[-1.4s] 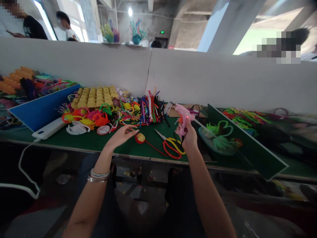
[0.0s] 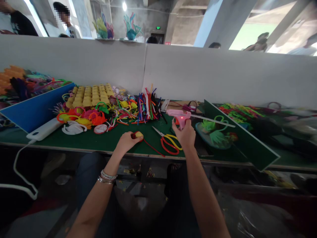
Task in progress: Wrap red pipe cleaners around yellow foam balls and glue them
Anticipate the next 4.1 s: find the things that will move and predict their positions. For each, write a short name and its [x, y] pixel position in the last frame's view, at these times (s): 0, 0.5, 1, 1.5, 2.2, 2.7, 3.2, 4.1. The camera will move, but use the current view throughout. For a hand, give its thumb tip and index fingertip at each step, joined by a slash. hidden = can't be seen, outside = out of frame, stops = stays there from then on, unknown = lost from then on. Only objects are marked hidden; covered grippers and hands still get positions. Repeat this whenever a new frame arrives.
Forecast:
pink hot glue gun with glue stick: [181, 117] [191, 113] [189, 114] [188, 114] [186, 114] [184, 114] [179, 116] [171, 118]
yellow foam ball with red pipe cleaner: [139, 136] [139, 133] [142, 129] stops
left hand: [143, 137]/[136, 138] [144, 135]/[138, 138] [143, 131]/[143, 130] [142, 130]/[141, 128] [144, 132]/[138, 127] [145, 132]/[139, 127] [144, 131]/[138, 126] [146, 132]/[139, 123]
right hand: [173, 122]/[182, 122] [183, 117]/[189, 119] [182, 118]/[187, 122] [180, 119]/[186, 121] [179, 119]/[185, 120] [177, 120]/[183, 121] [172, 123]/[181, 119] [166, 126]/[175, 119]

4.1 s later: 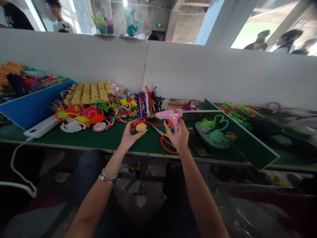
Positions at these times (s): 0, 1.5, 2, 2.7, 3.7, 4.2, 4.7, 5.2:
pink hot glue gun with glue stick: [171, 117] [168, 117] [163, 120] stops
right hand: [165, 124]/[174, 118] [163, 126]/[171, 120] [160, 128]/[167, 121] [160, 128]/[167, 121] [163, 127]/[168, 121] [164, 127]/[169, 121] [165, 127]/[169, 121] [162, 127]/[169, 121]

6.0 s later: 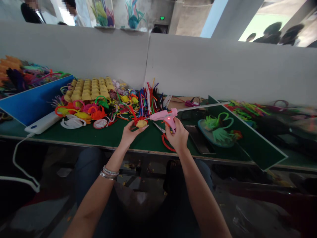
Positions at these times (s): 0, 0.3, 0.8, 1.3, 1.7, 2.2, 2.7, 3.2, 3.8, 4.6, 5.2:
pink hot glue gun with glue stick: [166, 116] [167, 116] [167, 116] [168, 117] [168, 117] [168, 117] [168, 115] [167, 116] [167, 116] [172, 115] [156, 125]
yellow foam ball with red pipe cleaner: [141, 123] [142, 123] [141, 122] [140, 121] [140, 121] [139, 121] [138, 121] [140, 122] [139, 122] [135, 119] [136, 120]
left hand: [146, 127]/[141, 121] [146, 127]/[141, 121] [145, 127]/[141, 121] [143, 125]/[139, 120] [143, 125]/[139, 120] [143, 124]/[140, 120] [140, 124]/[139, 121] [142, 125]/[141, 121] [141, 125]/[139, 120] [137, 122]/[135, 118] [139, 123]/[136, 119]
right hand: [166, 124]/[171, 118] [167, 124]/[171, 118] [168, 124]/[172, 118] [169, 124]/[172, 118] [169, 124]/[172, 118] [165, 124]/[172, 118] [163, 125]/[172, 117] [163, 125]/[170, 117] [165, 124]/[170, 117] [167, 122]/[175, 117] [155, 130]/[160, 126]

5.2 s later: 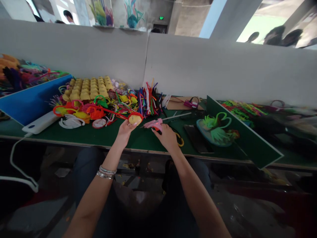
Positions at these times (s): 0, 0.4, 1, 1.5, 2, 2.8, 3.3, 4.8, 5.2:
yellow foam ball with red pipe cleaner: [135, 119] [138, 121] [141, 127] [144, 129] stops
left hand: [138, 122]/[135, 118] [142, 126]/[136, 120] [142, 130]/[140, 122] [145, 132]/[143, 122] [149, 134]/[145, 123] stops
right hand: [154, 129]/[159, 126] [155, 127]/[160, 126] [146, 138]/[140, 134] [149, 130]/[150, 128] [151, 128]/[153, 130] [154, 131]/[153, 132] [154, 131]/[155, 133] [154, 131]/[160, 140] [155, 131]/[161, 139]

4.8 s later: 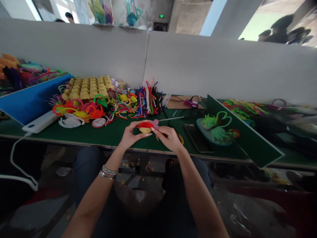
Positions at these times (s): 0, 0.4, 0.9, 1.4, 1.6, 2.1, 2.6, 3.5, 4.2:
left hand: [148, 135]/[147, 122] [148, 135]/[147, 123] [148, 136]/[147, 122] [146, 133]/[144, 122] [146, 133]/[144, 122] [146, 135]/[145, 123] [146, 136]/[145, 124] [147, 138]/[145, 124] [144, 130]/[141, 121]

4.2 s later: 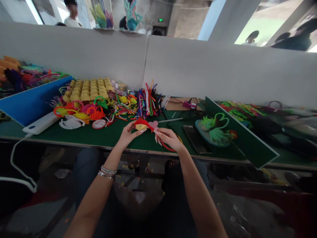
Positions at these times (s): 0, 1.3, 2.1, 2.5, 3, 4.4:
pink hot glue gun with glue stick: [154, 125] [152, 126] [166, 112] [173, 109] [162, 108] [143, 112]
yellow foam ball with red pipe cleaner: [141, 126] [125, 120] [136, 130] [137, 129] [135, 126] [135, 126]
left hand: [143, 131]/[141, 122] [128, 119]/[121, 119] [138, 130]/[133, 129] [137, 123]/[131, 122] [160, 134]/[162, 126] [151, 120]/[155, 121]
right hand: [156, 132]/[157, 140] [155, 131]/[162, 129] [171, 120]/[170, 119] [173, 118]/[172, 118] [161, 123]/[163, 116] [164, 111]/[164, 112]

